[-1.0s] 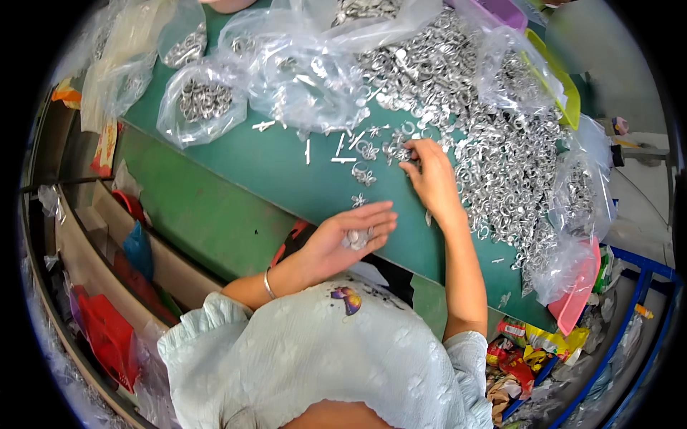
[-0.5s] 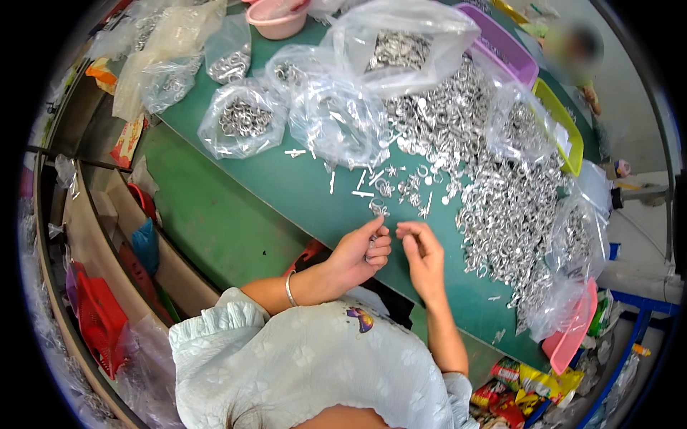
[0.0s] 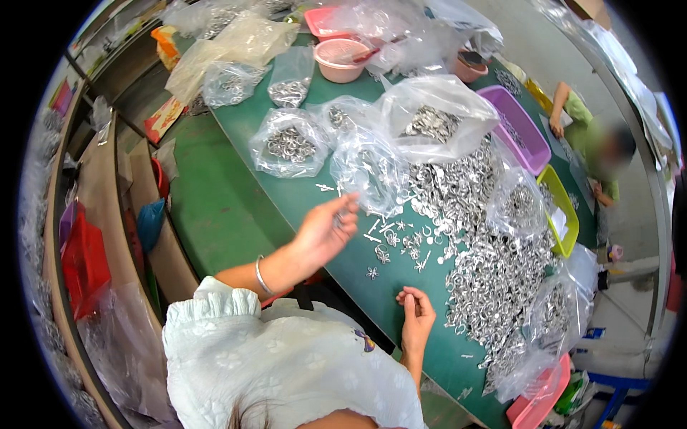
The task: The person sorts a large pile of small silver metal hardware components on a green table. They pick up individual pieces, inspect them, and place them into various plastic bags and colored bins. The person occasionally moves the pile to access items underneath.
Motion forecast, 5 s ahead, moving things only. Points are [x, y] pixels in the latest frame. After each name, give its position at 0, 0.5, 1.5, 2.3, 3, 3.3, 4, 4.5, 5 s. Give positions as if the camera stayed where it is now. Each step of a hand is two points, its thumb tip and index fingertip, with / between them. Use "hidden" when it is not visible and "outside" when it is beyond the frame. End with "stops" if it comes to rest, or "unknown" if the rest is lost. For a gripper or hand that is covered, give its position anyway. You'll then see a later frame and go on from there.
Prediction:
handful of small silver metal pieces: [339, 220] [310, 202] hidden hidden hidden hidden hidden hidden hidden
left hand: [345, 200]/[356, 199] [307, 191]/[317, 183] [358, 173]/[349, 149] [306, 310]/[310, 303] [287, 303]/[290, 298] [302, 311]/[303, 305] [288, 422]/[288, 407] [305, 410]/[299, 399] [339, 390]/[336, 382]
right hand: [407, 295]/[403, 289] [405, 295]/[401, 289] [396, 296]/[393, 290] [361, 387]/[375, 377] [370, 387]/[371, 388] [385, 393]/[387, 393] outside outside outside

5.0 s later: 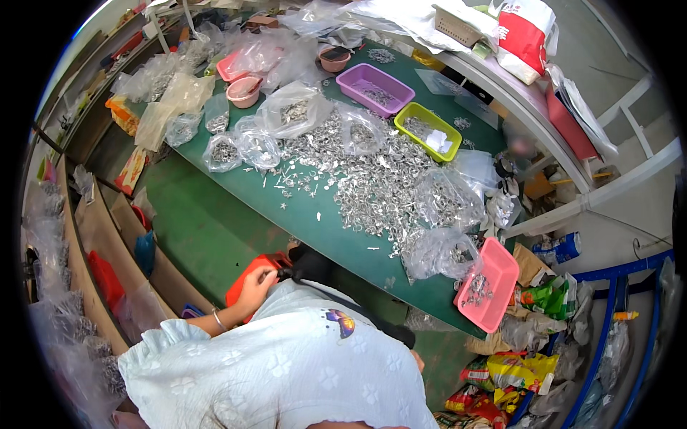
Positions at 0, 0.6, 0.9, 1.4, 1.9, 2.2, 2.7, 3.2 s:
black waist bag: [401, 335] [430, 331] [406, 268] [374, 176] [372, 174] [352, 185] [346, 178] [347, 173]
left hand: [275, 276]/[274, 274] [377, 292]/[386, 286] [390, 289]/[398, 252] [367, 188]/[379, 185] [364, 184]/[369, 181] [346, 202]/[348, 196] [345, 191]/[347, 188] [340, 198]/[338, 203]
right hand: [401, 355]/[404, 356] [464, 330]/[471, 316] [422, 229]/[411, 237] [459, 113]/[452, 65] [480, 97]/[496, 18] [374, 201]/[392, 191] [368, 173]/[367, 168] [368, 155]/[369, 143]

